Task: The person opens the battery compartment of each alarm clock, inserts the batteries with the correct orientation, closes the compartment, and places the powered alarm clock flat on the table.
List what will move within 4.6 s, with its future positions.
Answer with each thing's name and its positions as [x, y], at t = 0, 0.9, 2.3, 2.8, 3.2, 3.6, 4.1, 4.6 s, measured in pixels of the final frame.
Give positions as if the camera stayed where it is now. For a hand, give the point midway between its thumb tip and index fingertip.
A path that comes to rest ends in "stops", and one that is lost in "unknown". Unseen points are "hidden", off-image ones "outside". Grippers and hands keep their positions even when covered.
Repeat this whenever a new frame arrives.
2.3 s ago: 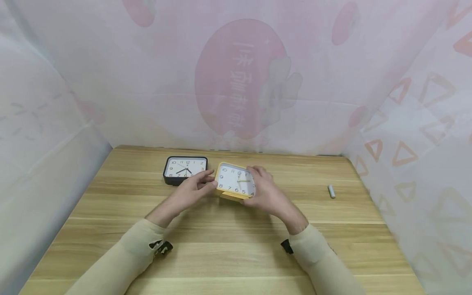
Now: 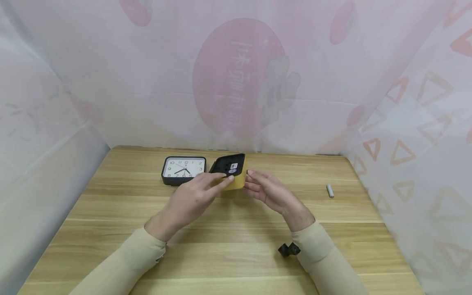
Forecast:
yellow alarm clock: [229, 171] [233, 176] [235, 199] [232, 214] [233, 208] [230, 202] [227, 203] [226, 206]
left hand: [218, 184] [221, 193] [217, 196] [219, 209] [219, 206] [217, 202] [214, 204] [213, 206]
right hand: [239, 172] [239, 176] [239, 186] [235, 196] [236, 192] [239, 188] stops

